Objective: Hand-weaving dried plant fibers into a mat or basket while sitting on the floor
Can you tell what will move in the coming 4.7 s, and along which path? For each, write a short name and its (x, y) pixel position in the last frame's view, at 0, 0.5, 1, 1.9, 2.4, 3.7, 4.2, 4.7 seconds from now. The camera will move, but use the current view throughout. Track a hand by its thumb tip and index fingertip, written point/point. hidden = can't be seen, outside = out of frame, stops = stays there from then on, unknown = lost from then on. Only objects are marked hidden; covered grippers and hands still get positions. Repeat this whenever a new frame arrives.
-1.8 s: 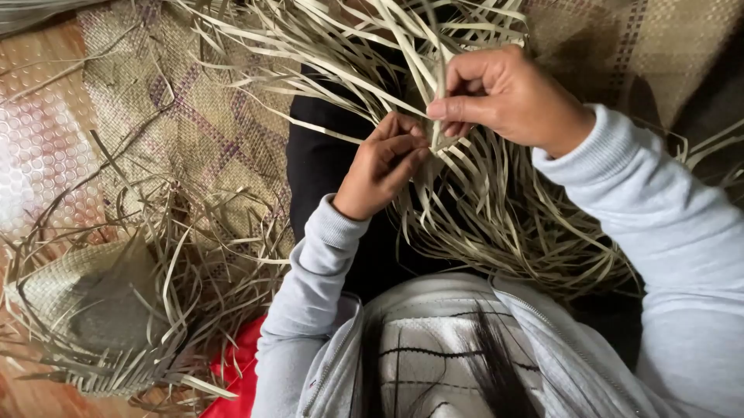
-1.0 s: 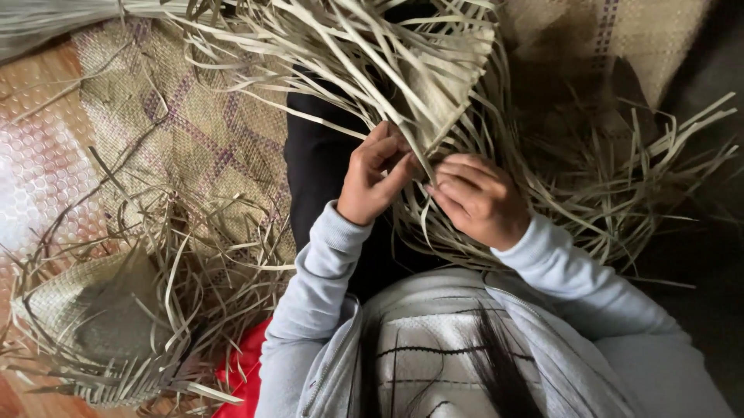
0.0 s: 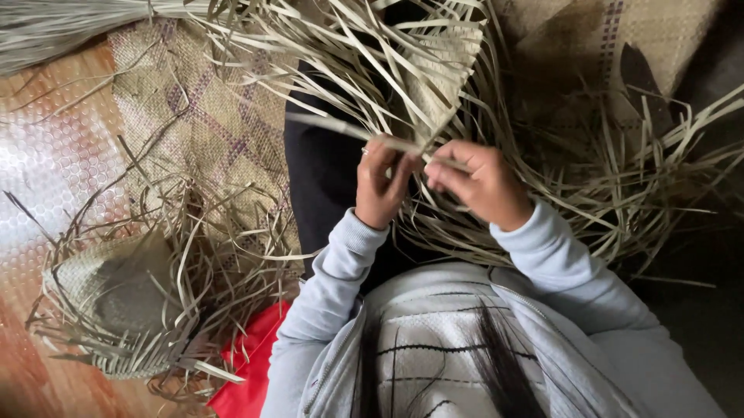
left hand: (415, 152)/(416, 153) (425, 157)/(414, 161) (427, 153)/(423, 152) (417, 147)/(411, 154) (410, 158)/(404, 153) (419, 148)/(410, 161) (424, 148)/(414, 163) (431, 154)/(420, 155)
right hand: (425, 166)/(426, 174) (421, 128)/(416, 145) (421, 138)/(423, 136) (426, 165)/(433, 170) (425, 194)/(430, 193) (444, 142)/(463, 182) (437, 168)/(444, 159) (414, 109)/(412, 119)

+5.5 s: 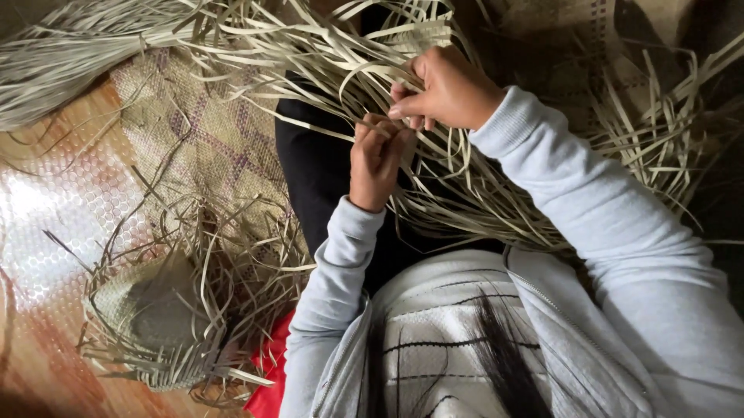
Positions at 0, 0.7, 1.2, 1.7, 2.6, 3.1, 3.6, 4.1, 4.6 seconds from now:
partly woven straw piece with long loose strands: (407, 64) (417, 85) (411, 86) (409, 84) (412, 87) (411, 77) (402, 79) (395, 79) (404, 87)
left hand: (409, 138)/(397, 146) (418, 154)/(416, 154) (400, 154)/(403, 144) (371, 167)/(379, 163) (412, 147)/(410, 153) (423, 156)/(409, 164) (405, 151)/(398, 155) (416, 157)/(407, 154) (389, 184)/(368, 155)
right hand: (392, 115)/(401, 102) (421, 206)/(425, 195) (433, 161)/(444, 155) (433, 151)/(433, 153) (430, 151)/(432, 160) (408, 125)/(410, 130) (405, 124)/(412, 121) (388, 126)/(391, 118) (416, 151)/(418, 135)

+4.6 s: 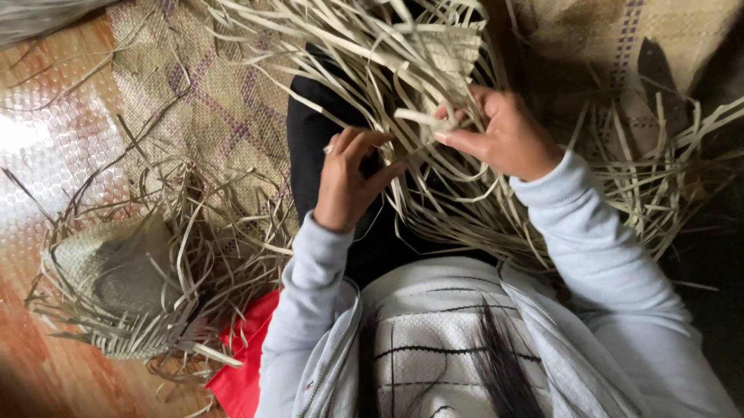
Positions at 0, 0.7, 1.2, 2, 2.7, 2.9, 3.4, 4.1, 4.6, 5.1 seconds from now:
partly woven straw piece with long loose strands: (439, 70) (431, 72) (441, 71) (446, 75) (440, 80) (446, 79) (439, 77) (431, 74) (430, 65) (427, 61)
left hand: (408, 170)/(390, 137) (411, 167)/(413, 145) (425, 138)/(428, 141) (445, 157)/(441, 139) (440, 151)/(434, 152) (441, 143)/(435, 146) (437, 144)/(428, 151) (448, 150)/(437, 149) (427, 143)/(429, 124) (436, 133)/(424, 136)
right hand: (442, 139)/(445, 123) (423, 139)/(441, 133) (450, 128)/(471, 120) (462, 118)/(479, 113) (452, 183)/(469, 189) (473, 196)/(487, 185) (453, 163)/(462, 156) (442, 94)/(451, 95) (435, 95)/(435, 91) (432, 109)/(439, 114)

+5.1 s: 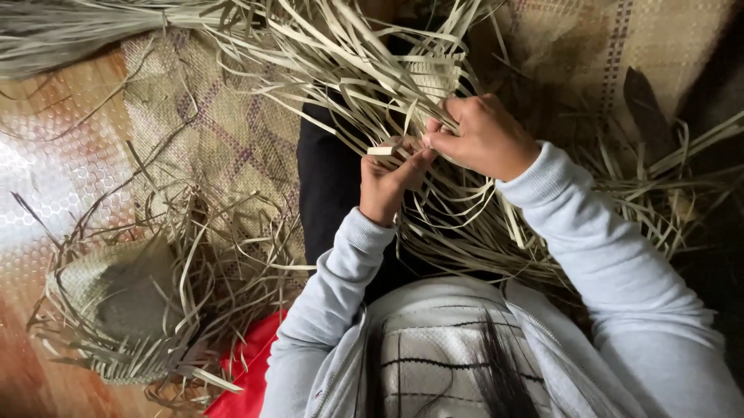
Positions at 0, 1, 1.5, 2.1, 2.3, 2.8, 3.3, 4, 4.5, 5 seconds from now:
partly woven straw piece with long loose strands: (428, 91) (434, 93) (444, 101) (438, 105) (435, 107) (437, 105) (433, 106) (428, 103) (434, 113) (442, 108)
left hand: (435, 155)/(425, 157) (440, 170)/(430, 162) (437, 165)/(435, 163) (431, 162)/(428, 159) (433, 162)/(421, 173) (454, 171)/(430, 172) (436, 161)/(435, 146) (434, 162)/(432, 169) (430, 142)/(424, 152) (434, 165)/(430, 161)
right hand: (432, 133)/(438, 138) (424, 133)/(426, 135) (463, 202)/(472, 187) (455, 168)/(467, 165) (446, 178)/(456, 173) (447, 145)/(457, 166) (441, 137)/(432, 123) (425, 120)/(432, 121) (435, 203)/(440, 198) (463, 165)/(475, 162)

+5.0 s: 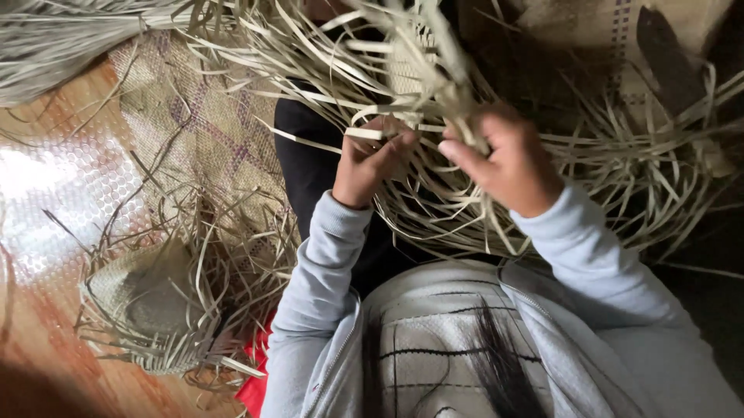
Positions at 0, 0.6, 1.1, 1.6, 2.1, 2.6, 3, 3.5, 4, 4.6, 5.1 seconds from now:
partly woven straw piece with long loose strands: (413, 81) (423, 89) (424, 87) (418, 90) (420, 94) (414, 89) (413, 91) (419, 96) (417, 94) (428, 93) (443, 77)
left hand: (414, 145)/(410, 141) (418, 145)/(414, 153) (409, 141)/(419, 139) (424, 158)/(418, 156) (419, 155)/(419, 145) (419, 160)/(415, 143) (409, 148)/(409, 131) (434, 171)/(422, 132) (429, 125)/(419, 122) (396, 94)/(393, 63) outside
right hand: (440, 144)/(454, 139) (440, 128)/(453, 157) (438, 129)/(410, 94) (436, 147)/(451, 151) (430, 157)/(458, 155) (399, 144)/(418, 149) (434, 145)/(435, 139) (447, 155)/(455, 145) (448, 151)/(457, 146) (651, 135)/outside (686, 136)/outside

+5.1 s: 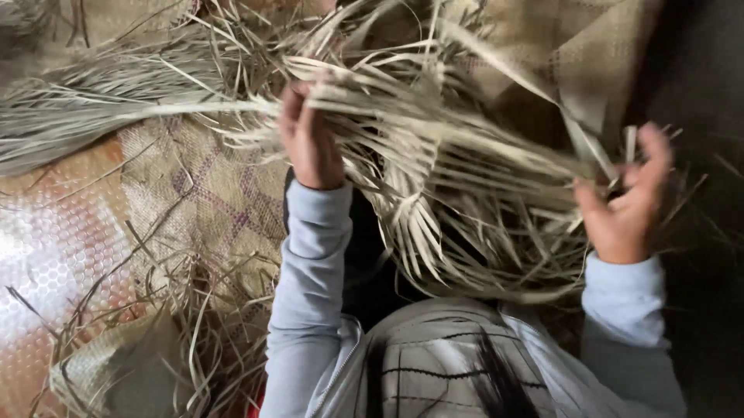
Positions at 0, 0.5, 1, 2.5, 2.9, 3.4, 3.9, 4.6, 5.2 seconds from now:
partly woven straw piece with long loose strands: (407, 145) (407, 144) (411, 139) (381, 145) (349, 166) (354, 185) (350, 194) (343, 189) (362, 168)
left hand: (325, 94)/(324, 88) (304, 143)/(232, 62) (342, 30)/outside (349, 227)/(342, 212) (329, 212)/(328, 209) (318, 231)/(322, 231) (317, 233)/(318, 227) (315, 226)/(316, 217) (310, 215)/(318, 216)
right hand: (586, 186)/(643, 131) (569, 180)/(621, 124) (591, 187)/(650, 127) (545, 190)/(548, 175) (395, 233)/(396, 223) (385, 258)/(386, 262) (383, 157)/(365, 158) (333, 178)/(349, 183) (378, 186)/(371, 178)

